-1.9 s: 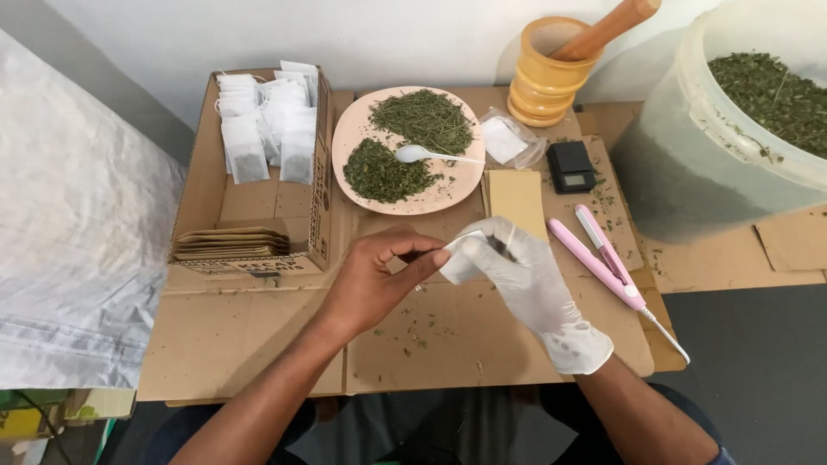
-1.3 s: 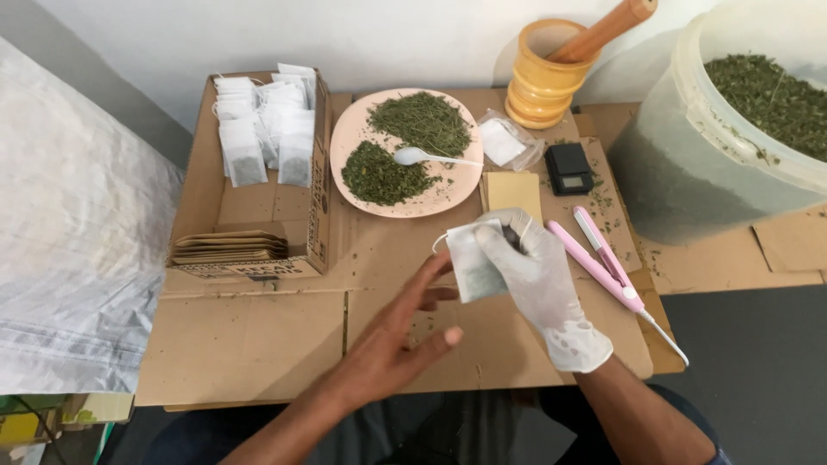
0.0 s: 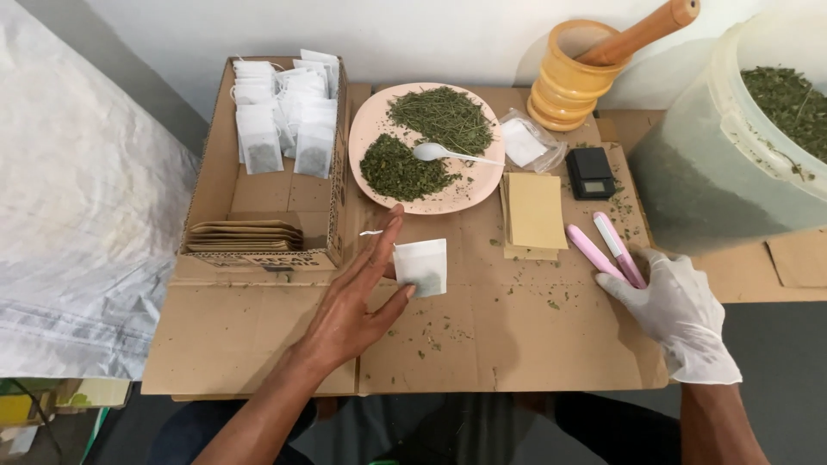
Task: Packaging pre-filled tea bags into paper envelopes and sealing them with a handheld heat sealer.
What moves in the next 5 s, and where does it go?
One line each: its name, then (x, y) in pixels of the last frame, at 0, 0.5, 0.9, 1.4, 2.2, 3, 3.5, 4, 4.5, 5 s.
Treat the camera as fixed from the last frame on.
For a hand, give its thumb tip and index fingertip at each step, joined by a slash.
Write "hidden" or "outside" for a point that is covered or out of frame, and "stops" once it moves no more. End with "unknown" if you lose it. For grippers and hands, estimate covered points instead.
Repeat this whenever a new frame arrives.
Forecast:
white filled tea bag: (421, 267) (416, 264) (450, 289) (459, 310) (457, 314) (453, 313) (451, 308) (453, 317) (453, 323) (448, 316)
pink handheld heat sealer: (612, 258) (677, 230) (541, 288) (486, 295) (481, 296) (479, 294) (472, 289) (470, 292) (468, 294) (462, 296)
left hand: (412, 286)/(399, 219) (407, 283)/(391, 214) (435, 305)/(441, 246) (440, 316)/(453, 260) (441, 320)/(451, 262) (440, 318)/(448, 260) (436, 314)/(442, 245) (435, 321)/(435, 247) (434, 324)/(434, 250) (437, 313)/(437, 249)
right hand: (599, 274)/(632, 247) (670, 259)/(678, 237) (530, 316)/(517, 263) (484, 318)/(483, 280) (476, 315)/(476, 282) (473, 313)/(475, 280) (474, 302)/(471, 277) (475, 308)/(469, 279) (478, 306)/(474, 282) (471, 309)/(466, 281)

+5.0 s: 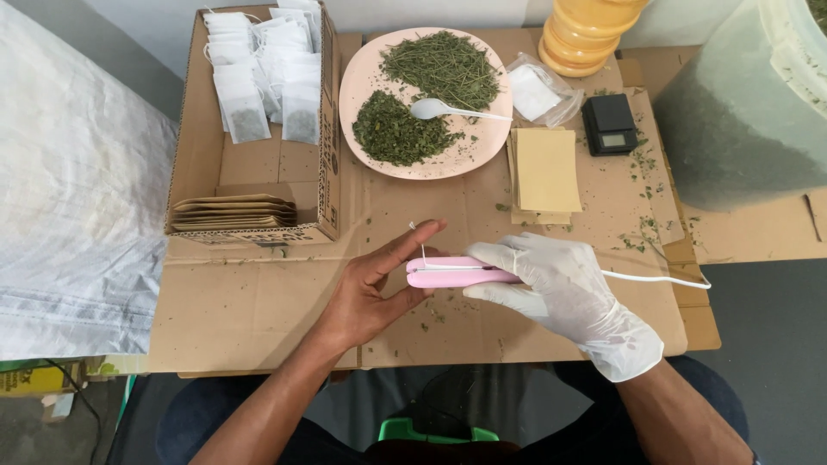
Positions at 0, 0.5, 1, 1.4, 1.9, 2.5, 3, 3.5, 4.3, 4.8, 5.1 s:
white filled tea bag: (449, 293) (444, 286) (443, 289) (442, 290) (442, 292) (442, 289) (442, 286) (441, 254) (454, 231) (454, 238) (454, 239)
pink handheld heat sealer: (463, 273) (460, 267) (459, 269) (459, 268) (459, 265) (460, 262) (462, 255) (462, 225) (472, 201) stops
left hand: (438, 290)/(435, 222) (430, 279)/(422, 211) (424, 274)/(422, 214) (426, 276)/(413, 206) (428, 274)/(411, 199) (429, 274)/(414, 198) (433, 270)/(410, 187) (434, 237)/(414, 153) (444, 210)/(419, 134) (442, 219)/(421, 143) (440, 219)/(425, 148)
right hand: (474, 284)/(468, 254) (468, 278)/(466, 254) (466, 281)/(462, 258) (469, 280)/(462, 253) (465, 279)/(461, 255) (463, 272)/(461, 252) (464, 263)/(463, 243) (460, 237)/(465, 217) (471, 214)/(481, 189) (467, 219)/(476, 194) (467, 221)/(475, 195)

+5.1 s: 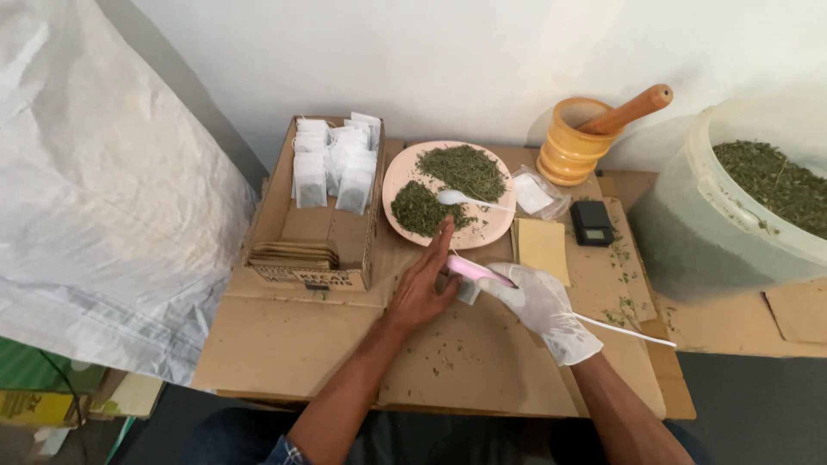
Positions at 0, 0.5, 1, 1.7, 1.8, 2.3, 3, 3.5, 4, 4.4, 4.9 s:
left hand: (457, 276)/(452, 220) (460, 281)/(455, 224) (461, 279)/(462, 227) (460, 273)/(445, 216) (460, 271)/(446, 214) (442, 274)/(421, 212) (454, 287)/(437, 215) stops

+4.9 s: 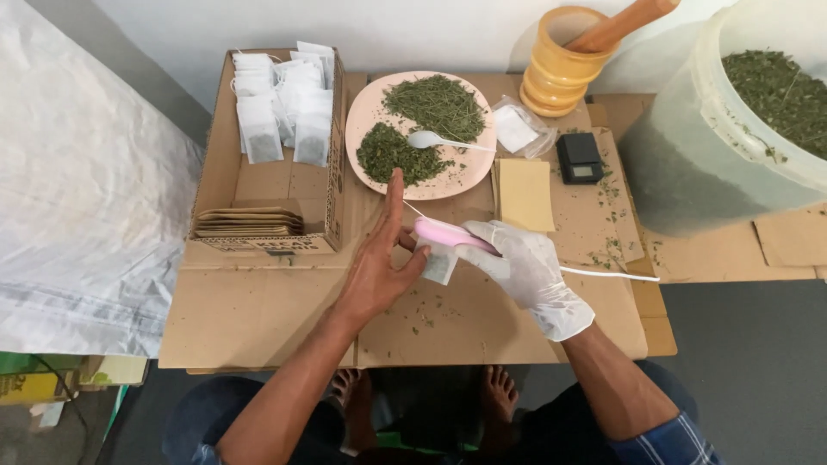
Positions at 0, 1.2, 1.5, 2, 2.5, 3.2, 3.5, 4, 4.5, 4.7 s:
white filled tea bag: (437, 264) (444, 262) (414, 227) (410, 229) (408, 231) (406, 228) (406, 228) (405, 229) (455, 294) (450, 295)
pink handheld heat sealer: (456, 238) (480, 235) (499, 231) (478, 267) (484, 305) stops
tan paper envelope: (525, 195) (525, 195) (525, 195) (525, 195) (525, 195) (525, 195) (525, 194) (543, 183) (415, 326) (412, 327)
left hand: (423, 246)/(398, 176) (428, 245)/(392, 173) (398, 230)/(355, 157) (395, 230)/(360, 173) (393, 231)/(361, 182) (390, 230)/(358, 176) (391, 231)/(355, 175) (390, 230)/(351, 175) (439, 282)/(434, 199) (429, 285)/(428, 199)
right hand: (459, 252)/(463, 225) (459, 254)/(466, 226) (489, 253)/(499, 209) (494, 291)/(504, 253) (560, 226)/(565, 201) (531, 236)/(532, 210) (533, 228)/(533, 219) (578, 186)/(569, 176) (469, 272)/(449, 260) (461, 263)/(436, 250)

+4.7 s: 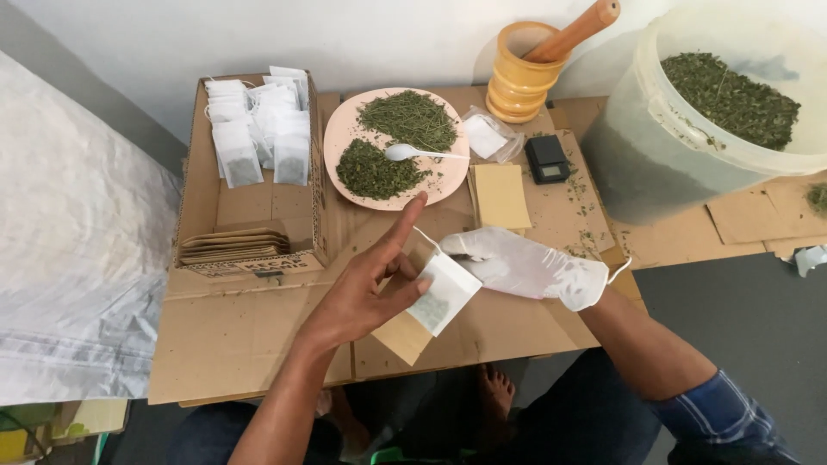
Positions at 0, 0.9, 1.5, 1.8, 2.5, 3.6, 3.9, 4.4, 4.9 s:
white filled tea bag: (442, 293) (425, 277) (430, 263) (462, 243) (481, 205) (424, 274) (405, 251) (432, 272) (432, 284)
tan paper envelope: (408, 328) (409, 282) (416, 278) (397, 264) (387, 269) (386, 261) (391, 236) (397, 255) (400, 272)
left hand: (421, 287)/(412, 204) (417, 267)/(418, 201) (419, 262)/(408, 195) (381, 249)/(347, 186) (377, 266)/(344, 197) (412, 267)/(398, 217) (413, 266)/(401, 211) (408, 281)/(403, 230) (419, 301)/(419, 240)
right hand: (448, 264)/(423, 253) (431, 274)/(433, 245) (445, 255)/(437, 248) (473, 222)/(464, 190) (493, 204)/(481, 198) (407, 251)/(409, 235) (394, 247)/(401, 239) (402, 249)/(429, 265) (393, 281)/(386, 275)

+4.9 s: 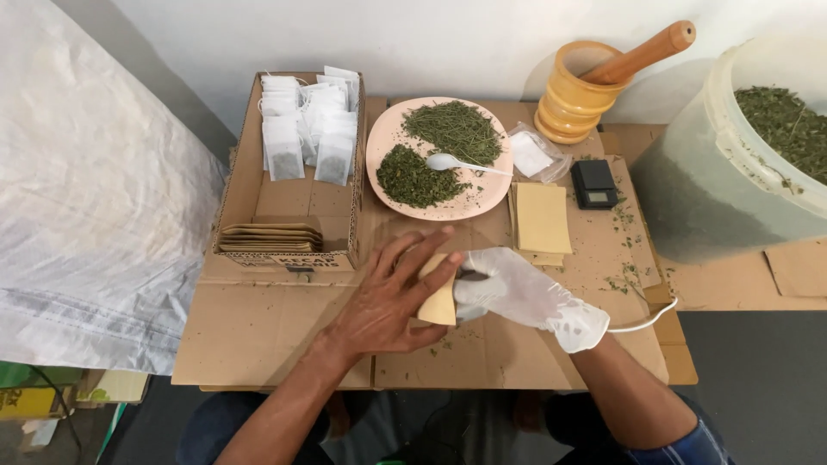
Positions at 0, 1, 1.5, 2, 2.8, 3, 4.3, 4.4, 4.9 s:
white filled tea bag: (468, 305) (473, 296) hidden hidden (461, 335) (462, 327) (474, 260) (470, 256) (465, 250)
tan paper envelope: (438, 289) (446, 298) (451, 299) (449, 303) (444, 306) (445, 295) (435, 287) (435, 285) (432, 281)
left hand: (451, 321)/(462, 259) (437, 307)/(460, 257) (439, 312)/(467, 260) (449, 314)/(466, 268) (464, 336)/(462, 266) (465, 332)/(457, 260) (459, 320)/(433, 239) (459, 319)/(430, 237) (457, 303)/(421, 229)
right hand: (429, 297)/(421, 289) (455, 296)/(449, 295) (472, 296)/(456, 272) (467, 312)/(451, 285) (472, 303)/(450, 288) (469, 285)/(443, 257) (486, 247)/(470, 230) (479, 247)/(462, 228) (468, 255)/(484, 178)

